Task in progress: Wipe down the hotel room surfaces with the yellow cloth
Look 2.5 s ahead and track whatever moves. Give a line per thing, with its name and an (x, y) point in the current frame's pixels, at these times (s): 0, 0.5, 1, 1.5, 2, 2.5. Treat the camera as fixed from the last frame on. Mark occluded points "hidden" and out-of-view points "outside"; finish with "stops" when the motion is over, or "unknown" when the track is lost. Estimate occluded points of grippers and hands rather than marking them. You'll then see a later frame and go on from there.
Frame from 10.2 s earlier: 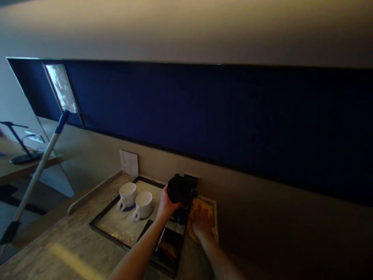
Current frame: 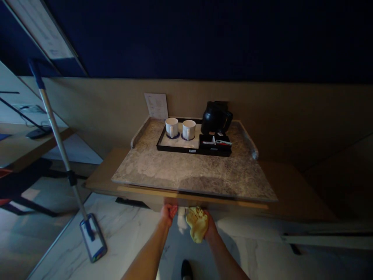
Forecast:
yellow cloth: hidden hidden outside (196, 231) (194, 229) outside
wooden drawer: (191, 200) (189, 212) (187, 229) (190, 195) stops
wooden cabinet door: hidden hidden hidden (164, 204) (162, 207) (128, 235)
wooden cabinet door: hidden hidden hidden (211, 209) (212, 212) (235, 242)

